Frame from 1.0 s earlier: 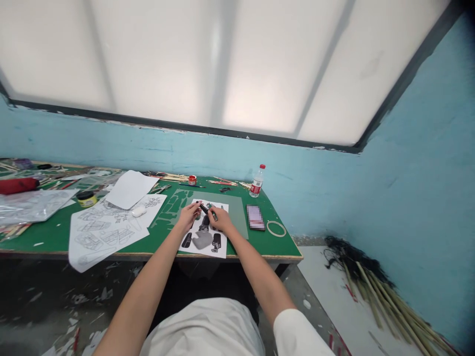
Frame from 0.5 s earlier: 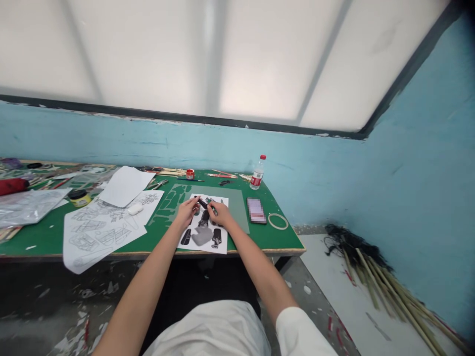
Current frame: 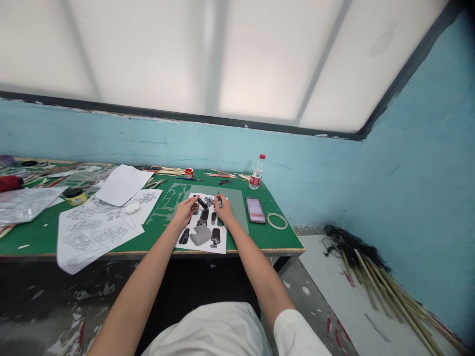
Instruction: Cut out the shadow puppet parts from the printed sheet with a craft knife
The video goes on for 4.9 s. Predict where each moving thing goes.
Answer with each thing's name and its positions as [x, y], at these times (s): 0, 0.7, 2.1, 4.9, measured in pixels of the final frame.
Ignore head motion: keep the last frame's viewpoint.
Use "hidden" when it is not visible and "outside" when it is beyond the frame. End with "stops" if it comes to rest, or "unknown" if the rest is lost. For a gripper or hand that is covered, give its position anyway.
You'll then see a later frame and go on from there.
craft knife: [220, 202] [213, 209] hidden hidden

